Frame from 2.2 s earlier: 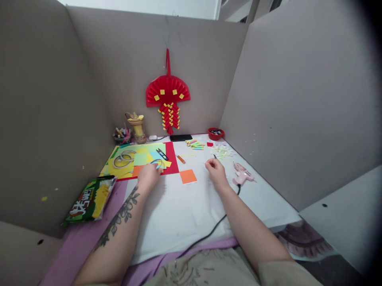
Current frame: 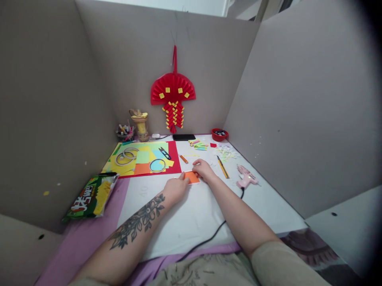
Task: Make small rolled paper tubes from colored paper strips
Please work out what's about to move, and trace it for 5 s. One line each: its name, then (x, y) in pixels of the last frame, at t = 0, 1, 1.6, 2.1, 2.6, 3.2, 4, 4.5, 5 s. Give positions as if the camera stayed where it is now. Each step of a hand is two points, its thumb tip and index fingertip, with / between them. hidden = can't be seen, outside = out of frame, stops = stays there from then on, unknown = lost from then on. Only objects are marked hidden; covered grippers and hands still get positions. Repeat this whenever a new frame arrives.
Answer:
left hand: (184, 187)/(186, 184) (185, 188)/(187, 183) (185, 187)/(187, 182) (184, 186)/(187, 182) (184, 187)/(187, 182) (184, 187)/(188, 182) (180, 181)/(184, 179) (184, 175)/(183, 170) (182, 170)/(183, 173)

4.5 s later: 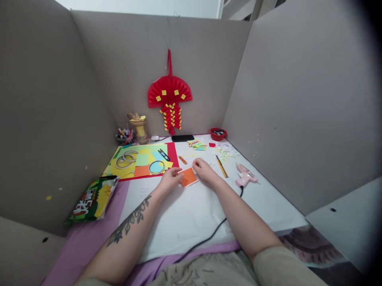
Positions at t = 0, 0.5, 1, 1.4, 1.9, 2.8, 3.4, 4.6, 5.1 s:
orange paper square: (188, 177) (187, 176) (188, 174) (186, 177) (185, 173) (186, 170) (191, 171) (186, 183) (188, 185)
left hand: (183, 175)/(181, 171) (180, 170)/(181, 174) (178, 169)/(180, 173) (181, 171)/(183, 172) (185, 173)/(182, 176) (179, 170)/(180, 173) (168, 167)/(170, 168) (180, 177)/(183, 176) (188, 183)/(187, 182)
right hand: (195, 165)/(194, 167) (195, 165)/(195, 167) (193, 161)/(189, 165) (187, 169)/(185, 166) (187, 170)/(184, 171) (188, 168)/(186, 169) (192, 165)/(192, 168) (191, 171)/(190, 174) (189, 172)/(188, 175)

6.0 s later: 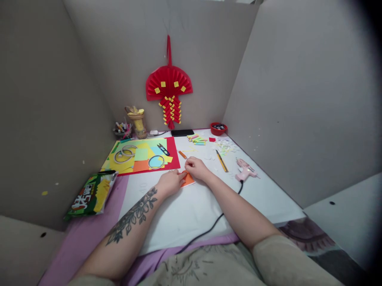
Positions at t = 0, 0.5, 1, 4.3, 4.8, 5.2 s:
left hand: (184, 180)/(186, 174) (178, 182)/(177, 177) (183, 178)/(178, 179) (183, 172)/(181, 172) stops

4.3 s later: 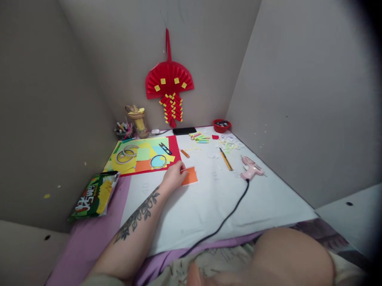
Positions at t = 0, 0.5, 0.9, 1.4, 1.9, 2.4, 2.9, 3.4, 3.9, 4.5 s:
orange paper square: (190, 176) (189, 177) (188, 174) (191, 179) (188, 171) (190, 172) (191, 174) (186, 172) (185, 171) (183, 170)
left hand: (185, 172)/(183, 172) (185, 172)/(184, 172) (185, 171)/(185, 170) (187, 169)/(189, 173) (182, 164)/(183, 169) (184, 165)/(185, 169) (186, 166)/(186, 170) (179, 164)/(180, 169) (178, 164)/(179, 167) (174, 162)/(175, 165)

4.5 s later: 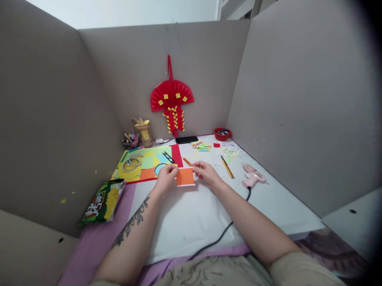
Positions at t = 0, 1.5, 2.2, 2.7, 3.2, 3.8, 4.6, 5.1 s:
orange paper square: (185, 177) (165, 164) (181, 170) (181, 171) (182, 171) (169, 164) (169, 164) (162, 158)
black thread snips: (169, 157) (176, 149) (188, 170) (188, 169) (187, 169) (186, 170) (183, 173) (183, 167)
left hand: (177, 170)/(178, 173) (157, 162)/(158, 166) (174, 165)/(172, 169) (175, 165)/(173, 169) (175, 166)/(174, 169) (160, 160)/(160, 163) (161, 159)/(160, 161) (154, 157)/(155, 159)
right hand: (193, 169)/(193, 168) (175, 153)/(177, 155) (186, 165)/(187, 169) (186, 164)/(188, 170) (186, 165)/(188, 170) (186, 166)/(183, 170) (185, 167)/(182, 172) (187, 166)/(185, 170)

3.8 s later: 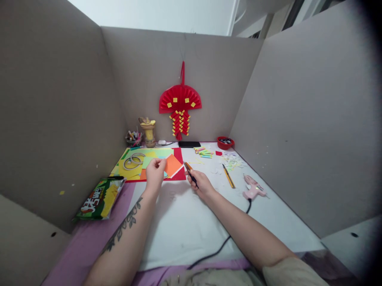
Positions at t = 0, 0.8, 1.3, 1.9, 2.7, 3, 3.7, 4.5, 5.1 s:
orange paper square: (173, 166) (172, 166) (166, 160) (174, 161) (186, 164) (186, 165) (182, 166) (182, 173) (182, 171)
black thread snips: (192, 175) (189, 177) (189, 170) (177, 166) stops
left hand: (164, 161)/(164, 164) (165, 160)/(164, 163) (158, 158)/(159, 159) (166, 167)/(165, 162) (186, 174)/(181, 179) (186, 175)/(182, 180) (185, 176)/(183, 179) (171, 172)/(173, 171) (179, 178)/(180, 175)
right hand: (190, 170)/(186, 174) (188, 171)/(185, 176) (190, 170)/(187, 175) (183, 161)/(182, 163) (191, 167)/(195, 172) (195, 165)/(198, 168) (191, 169)/(193, 171) (184, 179)/(183, 169) (180, 178)/(182, 174)

